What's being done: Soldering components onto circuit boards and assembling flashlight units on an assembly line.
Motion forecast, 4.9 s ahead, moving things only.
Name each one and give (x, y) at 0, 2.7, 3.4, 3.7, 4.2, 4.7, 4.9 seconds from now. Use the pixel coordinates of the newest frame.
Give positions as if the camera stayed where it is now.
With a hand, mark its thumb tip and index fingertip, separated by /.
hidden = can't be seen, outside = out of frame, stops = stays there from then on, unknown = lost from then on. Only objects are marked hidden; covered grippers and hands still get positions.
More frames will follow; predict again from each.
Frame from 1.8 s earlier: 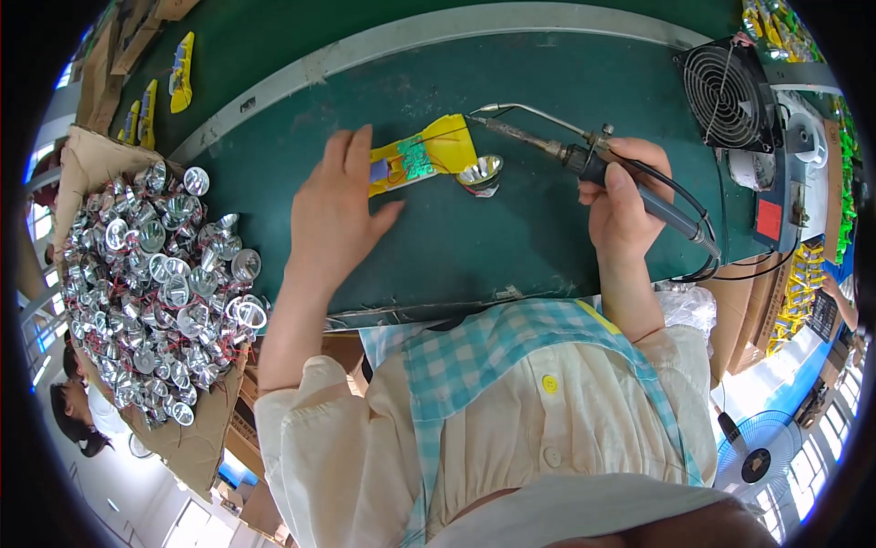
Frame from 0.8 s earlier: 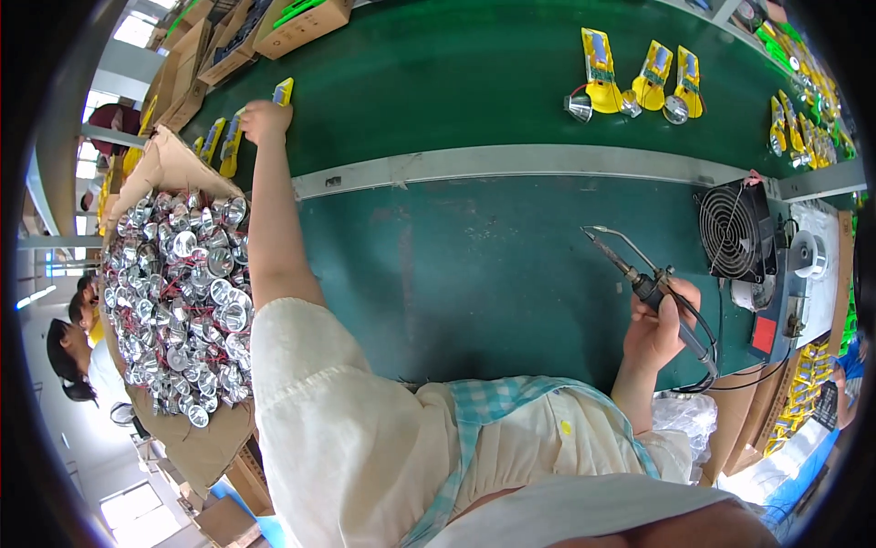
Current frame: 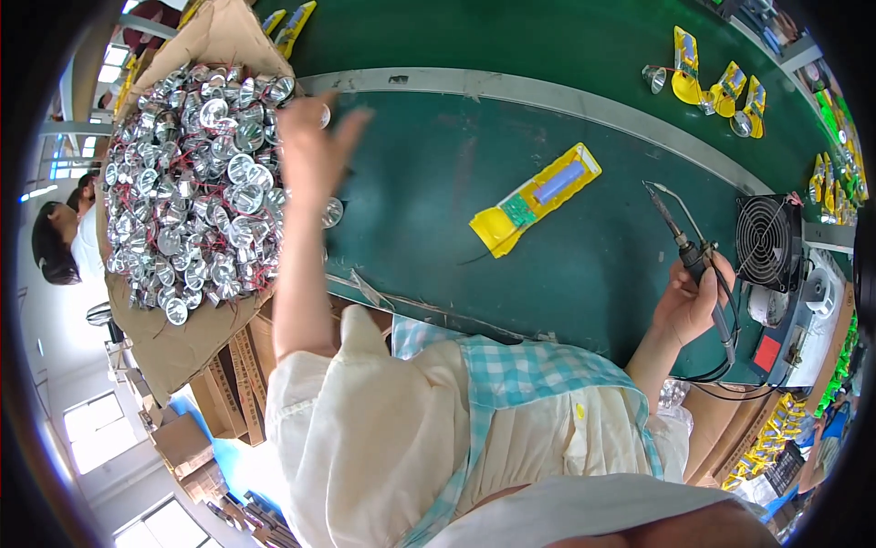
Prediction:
soldering iron with solder feeder: (695, 262) (592, 263) (578, 251) (588, 256) (636, 250) (690, 259) (691, 257)
yellow flashlight housing with circuit board: (535, 200) (535, 200) (535, 200) (535, 200) (535, 200) (546, 215) (529, 199)
silver reflector with wires: (319, 115) (454, 246) (461, 231) (458, 228) (453, 224) (579, 299) (616, 182)
left hand: (362, 133)/(338, 104) (462, 223)/(458, 225) (484, 221)/(482, 220) unknown
right hand: (713, 273)/(719, 255) (607, 270)/(617, 252) (589, 261)/(600, 241) (601, 264)/(611, 246) (656, 261)/(664, 245) (706, 274)/(715, 257) (710, 274)/(717, 257)

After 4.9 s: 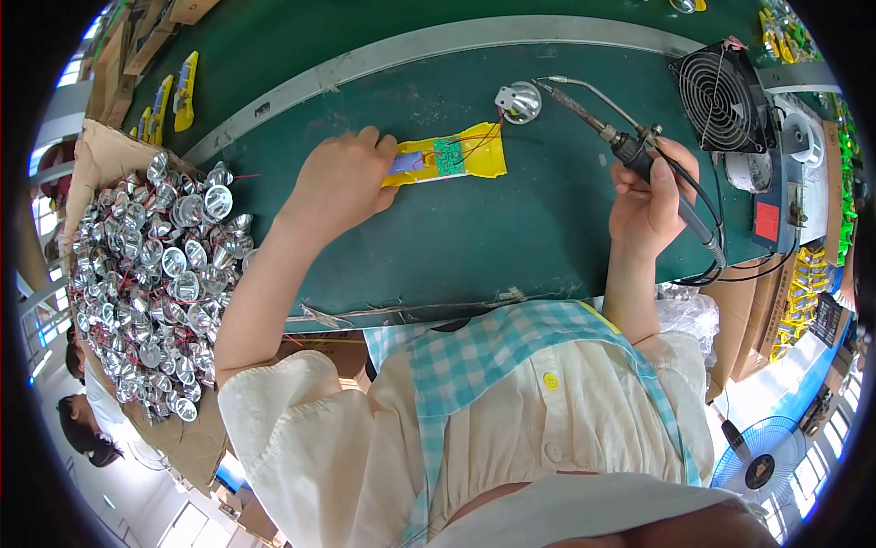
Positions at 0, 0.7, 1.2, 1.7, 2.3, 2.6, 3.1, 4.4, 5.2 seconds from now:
soldering iron with solder feeder: (632, 152) (585, 178) (549, 182) (535, 186) (544, 185) (548, 182) (560, 178) (650, 158) (653, 168)
yellow flashlight housing with circuit board: (185, 92) (185, 92) (185, 92) (185, 92) (185, 92) (185, 92) (185, 92) (206, 64) (436, 158)
left hand: (379, 194)/(384, 152) (436, 171)/(434, 163) (433, 178)/(429, 175) (429, 174)/(427, 171) (429, 169)/(428, 169) (427, 167)/(428, 168) (430, 173)/(429, 155) (224, 78)/(195, 92) (235, 169)/(225, 164)
right hand: (662, 164)/(665, 141) (614, 184)/(616, 157) (571, 188)/(575, 162) (553, 195)/(560, 169) (560, 193)/(567, 167) (567, 188)/(573, 163) (581, 183)/(586, 160) (678, 168)/(678, 149) (682, 178)/(683, 152)

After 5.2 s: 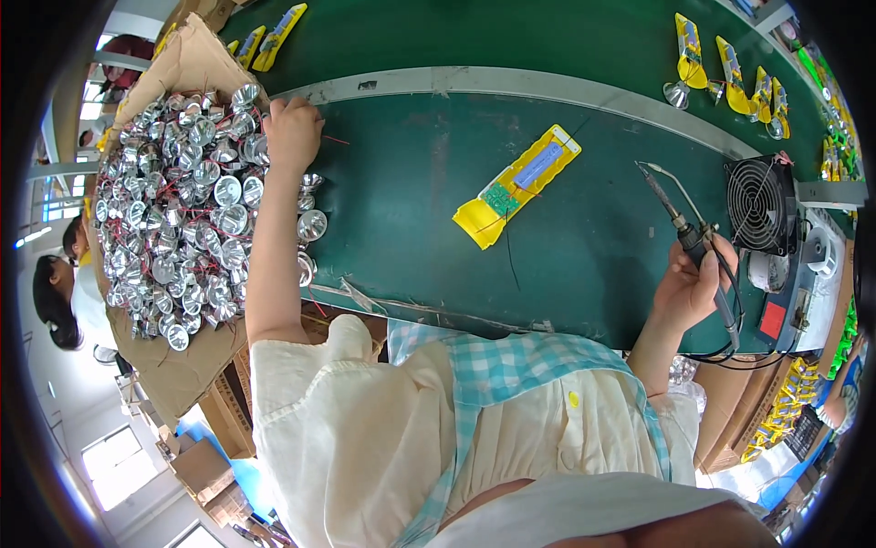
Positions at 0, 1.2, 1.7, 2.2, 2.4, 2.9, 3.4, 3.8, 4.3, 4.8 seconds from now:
soldering iron with solder feeder: (694, 245) (571, 234) (582, 238) (579, 242) (575, 242) (571, 243) (623, 251) (673, 229) (688, 229) (647, 230)
silver reflector with wires: hidden (455, 218) (453, 233) (440, 229) (454, 229) (456, 231) (457, 228) (440, 221) (593, 191) (593, 192)
left hand: (324, 124)/(316, 116) (480, 205)/(476, 202) (474, 227)/(481, 210) (466, 223)/(467, 216) (477, 215)/(477, 210) (479, 217)/(480, 213) (481, 215)/(483, 201) (520, 183)/(550, 186) (482, 203)/(488, 166) (515, 181)/(517, 174)
right hand: (714, 258)/(720, 238) (585, 243)/(596, 224) (595, 247)/(606, 228) (595, 251)/(603, 232) (590, 251)/(599, 231) (586, 254)/(596, 233) (644, 261)/(653, 240) (695, 243)/(701, 226) (708, 243)/(714, 226) (666, 240)/(675, 223)

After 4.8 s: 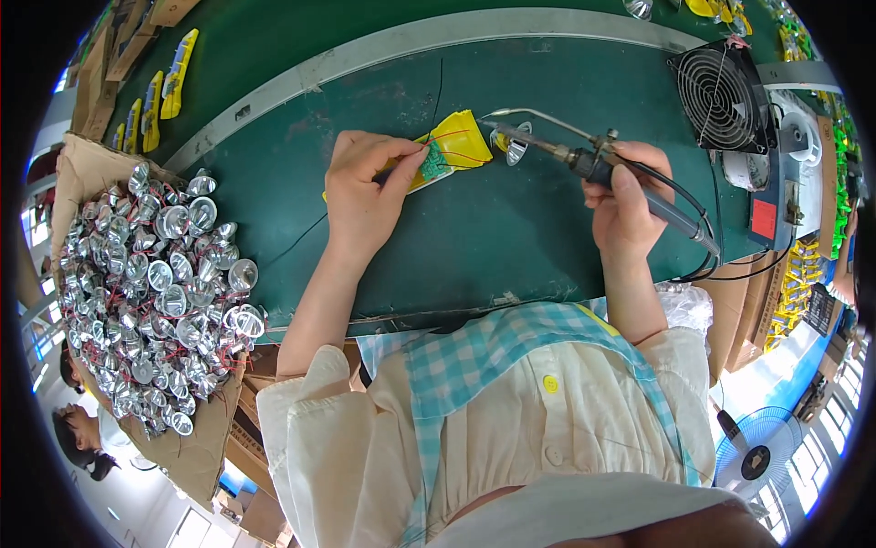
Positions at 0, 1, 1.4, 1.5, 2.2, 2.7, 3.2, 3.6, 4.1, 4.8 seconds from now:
soldering iron with solder feeder: (591, 166) (518, 177) (537, 174) (540, 176) (654, 161) (669, 157) (648, 149) (659, 156) (653, 146) (548, 190)
yellow flashlight housing with circuit board: (431, 158) (431, 158) (431, 158) (431, 158) (481, 28) outside stops
silver reflector with wires: (513, 142) (513, 142) (513, 142) (513, 142) (518, 112) outside stops
yellow flashlight housing with circuit board: (178, 74) (178, 74) (178, 74) (178, 74) (178, 74) (178, 74) (191, 46) (248, 37) (424, 155) (424, 155)
silver reflector with wires: hidden hidden hidden hidden hidden hidden hidden hidden (197, 189) (327, 241)
left hand: (418, 159)/(417, 151) (408, 177)/(406, 174) (409, 176)/(406, 173) (411, 177)/(406, 174) (434, 29)/(453, 3) outside (188, 69)/(174, 78) (263, 76)/(230, 81) (239, 175)/(198, 181) (308, 204)/(301, 195)
right hand: (617, 172)/(624, 148) (536, 186)/(542, 159) (559, 181)/(565, 154) (561, 182)/(567, 156) (680, 174)/(685, 154) (693, 171)/(695, 158) (678, 161)/(678, 142) (685, 165)/(683, 146) (679, 154)/(676, 131) (575, 190)/(581, 165)

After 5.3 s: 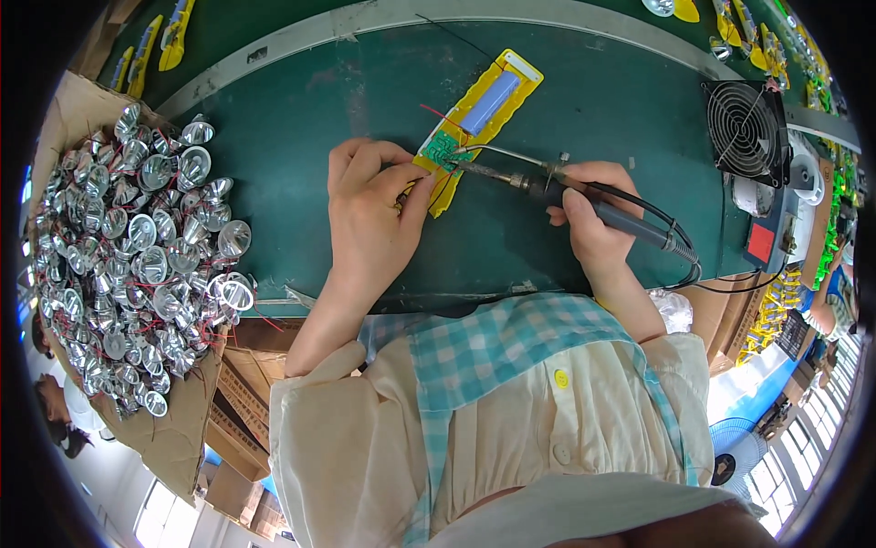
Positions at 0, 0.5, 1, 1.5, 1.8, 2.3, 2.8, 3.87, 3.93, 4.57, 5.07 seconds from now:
soldering iron with solder feeder: (547, 189) (559, 188) (562, 185) (539, 183) (544, 185) (621, 158) (673, 174) (603, 171) (594, 171) (574, 167) (594, 172)
yellow flashlight housing with circuit board: (468, 129) (468, 129) (468, 129) (468, 129) (468, 129) (468, 129) (504, 123) (479, 127) stops
silver reflector with wires: (401, 203) (402, 205) (403, 207) (397, 193) (397, 201) (397, 215) (572, 216) (570, 98) stops
right hand: (567, 197)/(574, 172) (577, 195)/(583, 171) (584, 191)/(589, 167) (558, 192)/(568, 166) (561, 196)/(571, 171) (651, 173)/(659, 151) (694, 182)/(701, 165) (627, 179)/(634, 157) (613, 180)/(620, 159) (592, 182)/(600, 156) (613, 182)/(622, 159)

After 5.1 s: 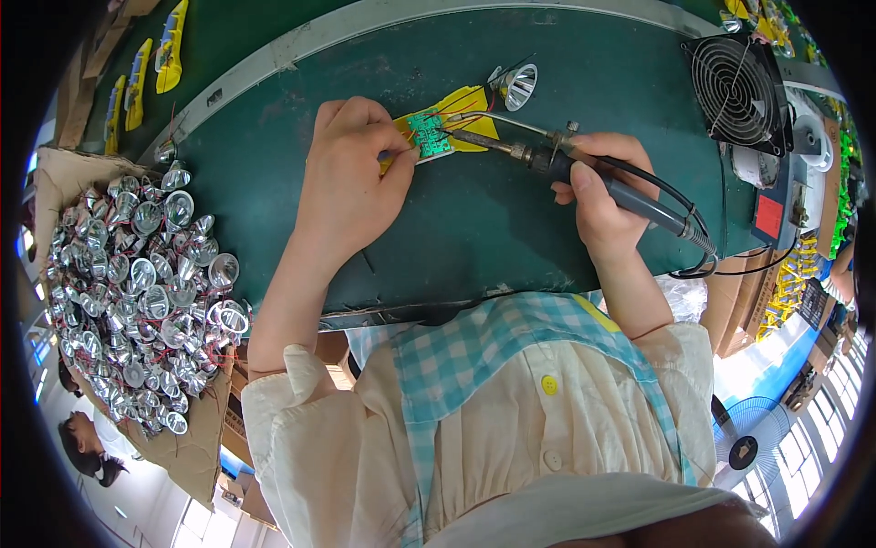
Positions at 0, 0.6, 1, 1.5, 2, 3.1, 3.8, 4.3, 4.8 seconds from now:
soldering iron with solder feeder: (552, 163) (620, 149) (645, 145) (645, 147) (634, 147) (485, 181) (495, 182) (495, 192) (506, 189)
yellow flashlight housing with circuit board: (423, 134) outside outside outside outside hidden hidden hidden hidden
silver reflector with wires: (515, 86) (494, 48) outside outside outside hidden hidden hidden hidden
yellow flashlight housing with circuit board: (171, 47) (171, 47) (171, 47) (296, 20) (402, 142) stops
silver reflector with wires: (166, 152) (166, 152) (166, 152) (166, 152) hidden hidden (335, 218) (349, 223) hidden
right hand: (575, 171)/(584, 143) (646, 157)/(655, 134) (672, 158)/(676, 138) (671, 156)/(675, 134) (660, 153)/(666, 132) (506, 186)/(513, 157) (519, 189)/(525, 159) (518, 198)/(524, 168) (527, 197)/(535, 167)

